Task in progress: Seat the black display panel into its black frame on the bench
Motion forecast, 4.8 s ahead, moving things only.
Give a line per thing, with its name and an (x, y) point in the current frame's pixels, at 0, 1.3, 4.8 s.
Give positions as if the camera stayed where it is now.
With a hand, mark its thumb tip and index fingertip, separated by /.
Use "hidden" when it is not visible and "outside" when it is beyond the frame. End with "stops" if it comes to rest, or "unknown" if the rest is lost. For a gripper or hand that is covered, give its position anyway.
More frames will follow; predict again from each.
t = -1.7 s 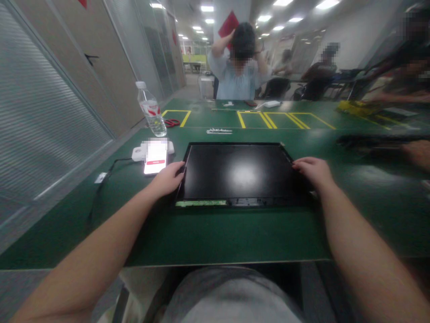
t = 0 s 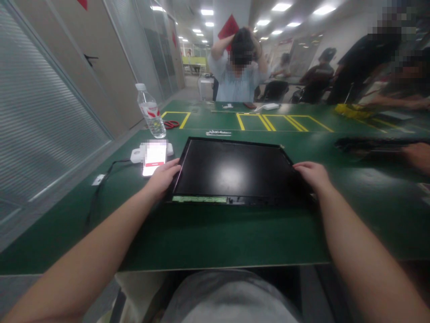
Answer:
black display panel: (236, 169) (236, 168) (311, 155)
left hand: (182, 169)/(185, 161) (186, 165)/(192, 158) (193, 181)/(195, 172)
right hand: (296, 169)/(293, 168) (293, 170)/(290, 170) (330, 167)/(338, 165)

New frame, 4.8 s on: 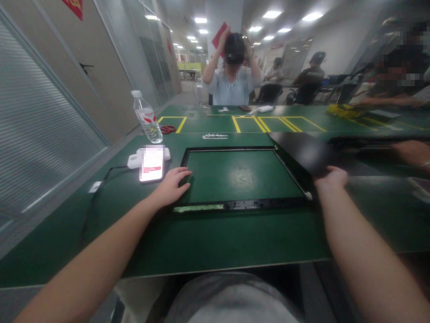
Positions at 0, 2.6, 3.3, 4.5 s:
black display panel: (306, 154) (239, 167) (231, 166) (231, 170)
left hand: (191, 184)/(193, 176) (186, 181)/(185, 171) (181, 172)/(174, 169) (185, 174)/(177, 172)
right hand: (324, 166)/(332, 164) (288, 167)/(284, 163) (281, 170)/(276, 161) (291, 156)/(288, 156)

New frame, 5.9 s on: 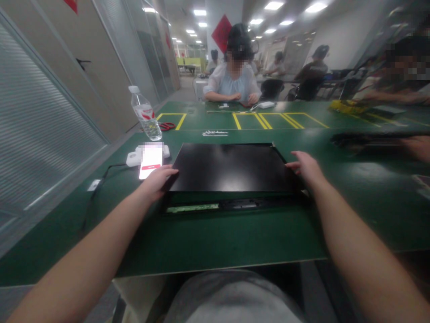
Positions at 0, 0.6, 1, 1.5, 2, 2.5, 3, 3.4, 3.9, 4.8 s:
right hand: (295, 153)/(288, 154) (295, 154)/(288, 157) (290, 158)/(286, 160) (287, 160)/(285, 161) (287, 165)/(285, 161) (287, 165)/(284, 162) stops

